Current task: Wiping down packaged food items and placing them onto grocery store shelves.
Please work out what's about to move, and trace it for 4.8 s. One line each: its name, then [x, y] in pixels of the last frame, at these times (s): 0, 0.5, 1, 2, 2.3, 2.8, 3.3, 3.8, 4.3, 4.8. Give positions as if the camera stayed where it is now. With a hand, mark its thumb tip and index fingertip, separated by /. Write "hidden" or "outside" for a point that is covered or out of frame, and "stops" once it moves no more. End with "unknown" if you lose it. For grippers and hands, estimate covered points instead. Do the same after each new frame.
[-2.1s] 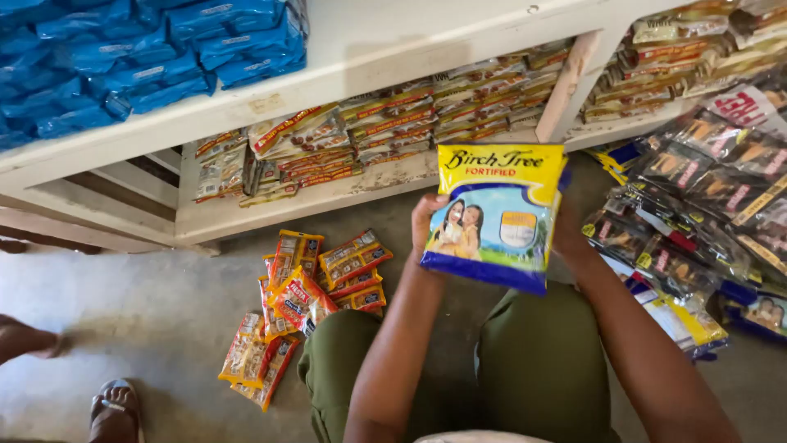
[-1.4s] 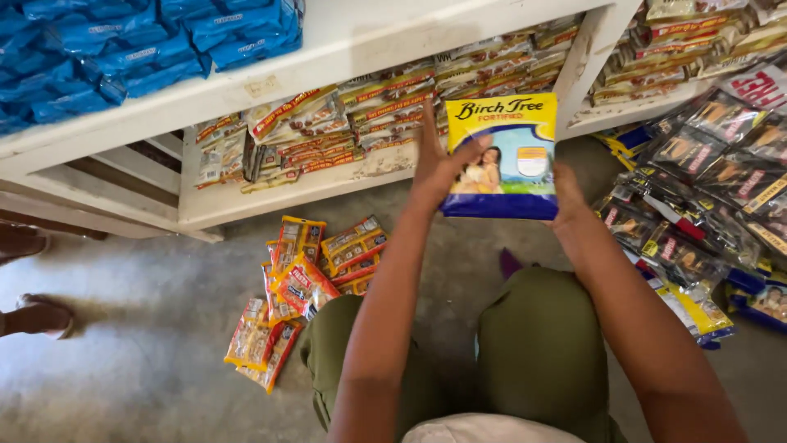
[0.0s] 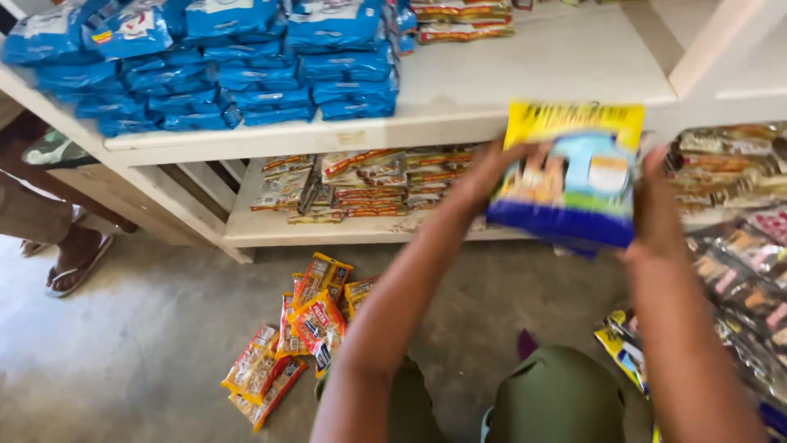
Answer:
yellow and blue Birch Tree milk sachet strip: [568, 175] [484, 68] [482, 59] [465, 65] [468, 69] [467, 82] [439, 75] stops
yellow and blue Birch Tree milk sachet strip: [625, 357] [625, 357] [625, 357] [625, 357] [625, 357] [625, 357] [625, 357] [625, 357] [625, 357] [718, 414]
purple wiping cloth: [526, 343] [526, 343] [526, 343] [526, 343] [526, 343] [526, 343] [526, 343] [522, 372] [590, 411] outside
left hand: [530, 151]/[536, 144] [465, 27]/[459, 9] [478, 53]/[474, 22] [490, 30]/[468, 2] outside [504, 44]/[491, 5] [463, 240]/[477, 221] [413, 290]/[427, 283] [410, 300]/[428, 292] [431, 287]/[438, 278]
right hand: [665, 153]/[599, 148] [521, 20]/[518, 22] [489, 14]/[482, 39] outside/[499, 6] [585, 6]/[535, 20] [649, 109]/[623, 101] outside [542, 401]/[543, 389] [568, 429]/[599, 430] outside

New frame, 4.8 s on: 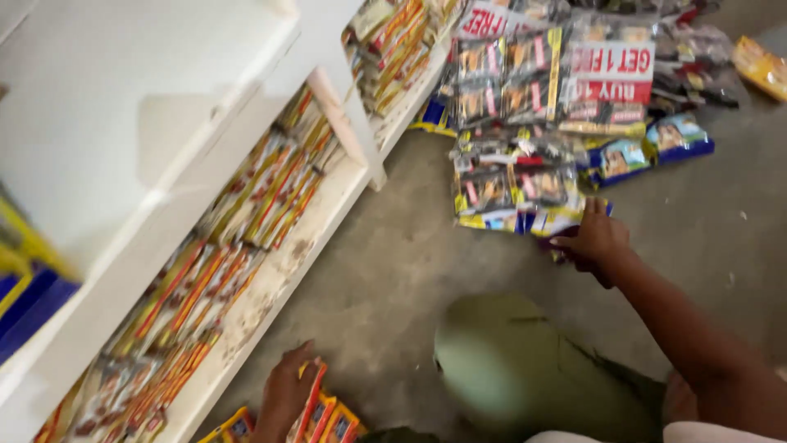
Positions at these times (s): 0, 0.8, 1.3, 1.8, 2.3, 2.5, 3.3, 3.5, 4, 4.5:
yellow and blue Birch Tree milk sachet strip: [551, 221] [541, 225] [551, 264] [407, 256] [358, 299] [362, 272] [276, 247] [297, 258] [367, 281] [327, 312]
purple wiping cloth: [568, 250] [600, 209] outside [593, 229] [400, 217] [303, 90] outside outside [307, 228] [217, 285]
left hand: [316, 365]/[312, 346] [378, 275]/[370, 260] [381, 298]/[377, 272] [379, 274]/[340, 186] [338, 244]/[347, 218] [319, 253]/[331, 225] [273, 279]/[267, 252] [286, 295]/[266, 275] [328, 250]/[337, 217] [273, 281]/[287, 241]
right hand: [555, 243]/[589, 201] [542, 257]/[558, 253] [608, 269]/[602, 256] [470, 154]/[462, 178] [324, 179]/[263, 180] outside [297, 408]/[268, 403] [287, 393]/[265, 389] [294, 147]/[293, 140] [249, 247]/[233, 236]

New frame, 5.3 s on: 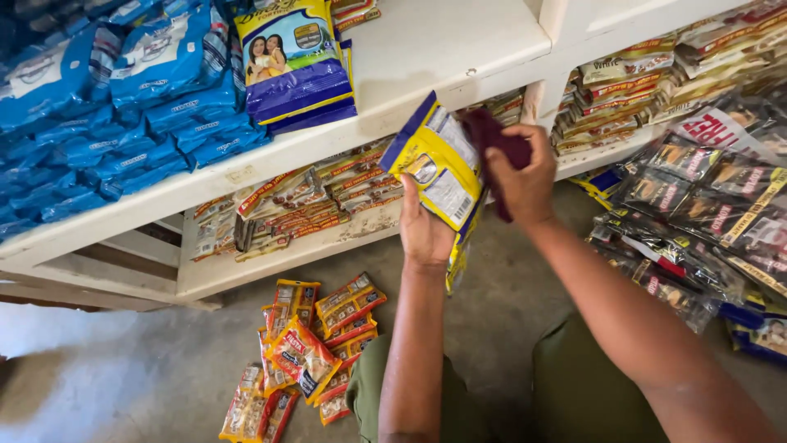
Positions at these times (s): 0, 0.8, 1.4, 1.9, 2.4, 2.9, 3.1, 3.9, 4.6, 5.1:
yellow and blue Birch Tree milk sachet strip: [440, 172] [470, 196] [443, 186] [440, 182] [482, 199] [438, 190] [437, 162] [482, 208] [445, 185] [462, 184]
purple wiping cloth: [494, 150] [507, 172] [496, 162] [498, 181] [515, 144] [474, 157] [431, 199] [502, 142] [482, 159] [522, 179]
left hand: [397, 178]/[429, 156] [450, 181]/[489, 172] [411, 178]/[455, 162] [388, 175]/[434, 159] [458, 185]/[488, 180] [396, 181]/[444, 165] [394, 184]/[437, 165] [445, 189]/[475, 182] [412, 189]/[445, 170] [413, 191]/[446, 176]
right hand: [486, 155]/[502, 137] [476, 151]/[489, 124] [478, 145]/[486, 136] [470, 176]/[478, 150] [493, 132]/[510, 125] [451, 156]/[461, 138] [430, 204]/[433, 172] [475, 126]/[492, 118] [468, 145]/[478, 139] [490, 143]/[495, 151]

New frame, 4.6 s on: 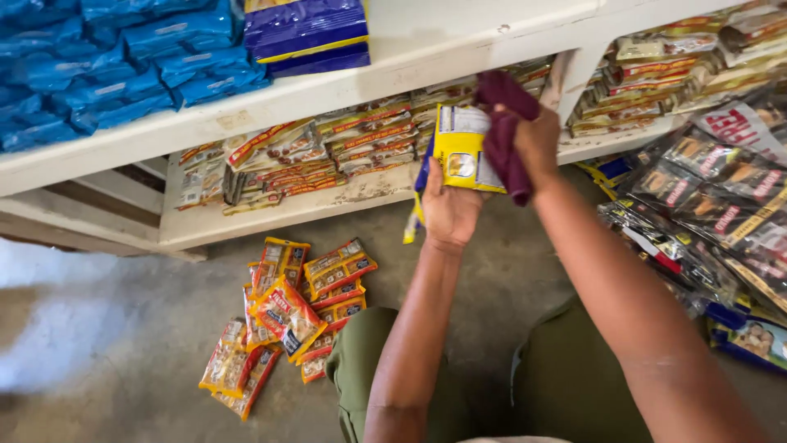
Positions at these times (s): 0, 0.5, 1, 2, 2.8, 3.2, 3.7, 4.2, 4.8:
yellow and blue Birch Tree milk sachet strip: [461, 154] [482, 154] [520, 168] [477, 179] [451, 162] [452, 122] [458, 143] [502, 151] [473, 171]
purple wiping cloth: [504, 129] [548, 155] [585, 140] [493, 124] [471, 133] [448, 188] [555, 121] [583, 93] [491, 113]
left hand: [425, 155]/[462, 138] [427, 157]/[464, 144] [480, 210]/[458, 223] [450, 150]/[486, 144] [434, 140]/[479, 139] [402, 148]/[440, 118] [382, 147]/[431, 115] [532, 198]/[530, 196] [454, 154]/[484, 143]
right hand: [491, 112]/[502, 106] [519, 111]/[523, 121] [538, 122]/[548, 116] [489, 134]/[492, 109] [456, 142]/[461, 123] [445, 211]/[434, 172] [544, 102]/[543, 107] [576, 64]/[575, 66] [470, 106]/[485, 97]

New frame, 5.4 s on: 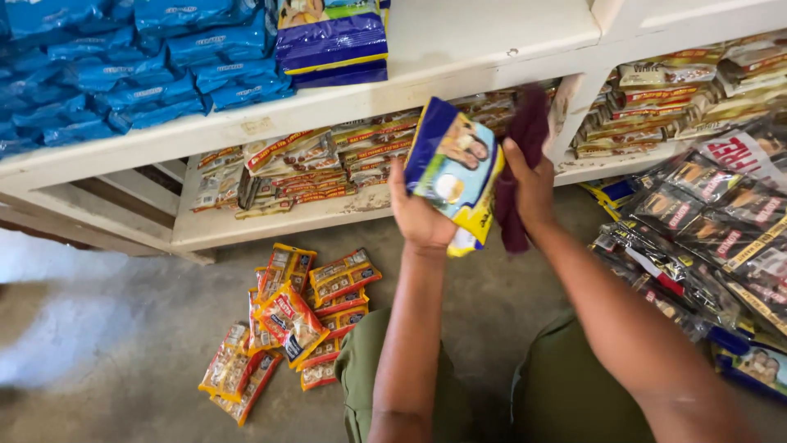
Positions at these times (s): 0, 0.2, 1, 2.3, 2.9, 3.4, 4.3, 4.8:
yellow and blue Birch Tree milk sachet strip: [453, 170] [468, 173] [444, 162] [507, 212] [483, 171] [479, 165] [551, 144] [584, 176]
purple wiping cloth: [523, 154] [537, 163] [482, 181] [555, 132] [543, 141] [534, 185] [614, 87] [712, 57]
left hand: [392, 162]/[439, 139] [377, 171]/[446, 136] [444, 156]/[471, 152] [512, 190]/[524, 186] [446, 168]/[477, 150] [444, 172]/[461, 155] [458, 171]/[465, 165] [499, 231]/[510, 202]
right hand: [502, 142]/[511, 138] [534, 118]/[534, 129] [474, 166]/[486, 157] [522, 116]/[544, 119] [514, 128]/[527, 127] [503, 153]/[517, 154] [578, 77]/[553, 43] [684, 63]/[652, 79]

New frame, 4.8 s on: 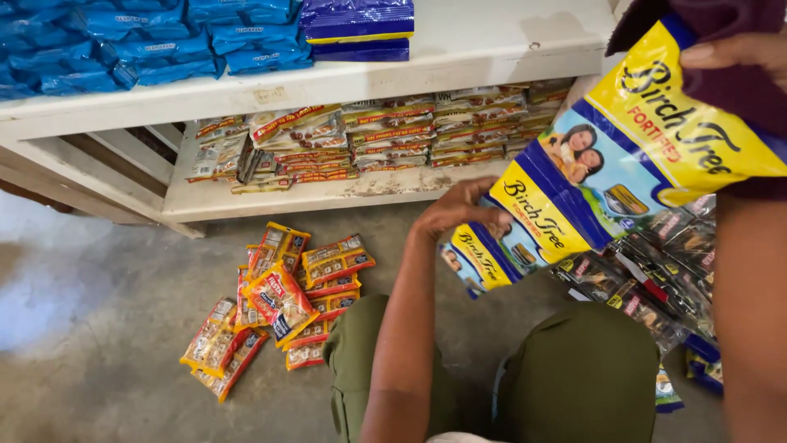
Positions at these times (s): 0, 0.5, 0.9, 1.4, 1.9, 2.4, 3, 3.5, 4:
yellow and blue Birch Tree milk sachet strip: [590, 172] [619, 186] [593, 201] [537, 222] [505, 186] [512, 176] [517, 48] outside outside
purple wiping cloth: [726, 62] [733, 67] [645, 113] [582, 150] [631, 171] [616, 222] [598, 125] [546, 12] [535, 24]
left hand: [502, 223]/[514, 195] [513, 248]/[523, 230] [506, 204]/[530, 205] [482, 179]/[513, 195] [472, 181]/[489, 177] [473, 174]/[485, 173] [478, 28]/[478, 38] outside outside
right hand: [698, 65]/[664, 79] [708, 88]/[653, 112] [626, 154]/[613, 124] [549, 162]/[554, 154] [613, 123]/[613, 154] [609, 176]/[589, 184] [568, 85]/[557, 90] outside [496, 22]/outside

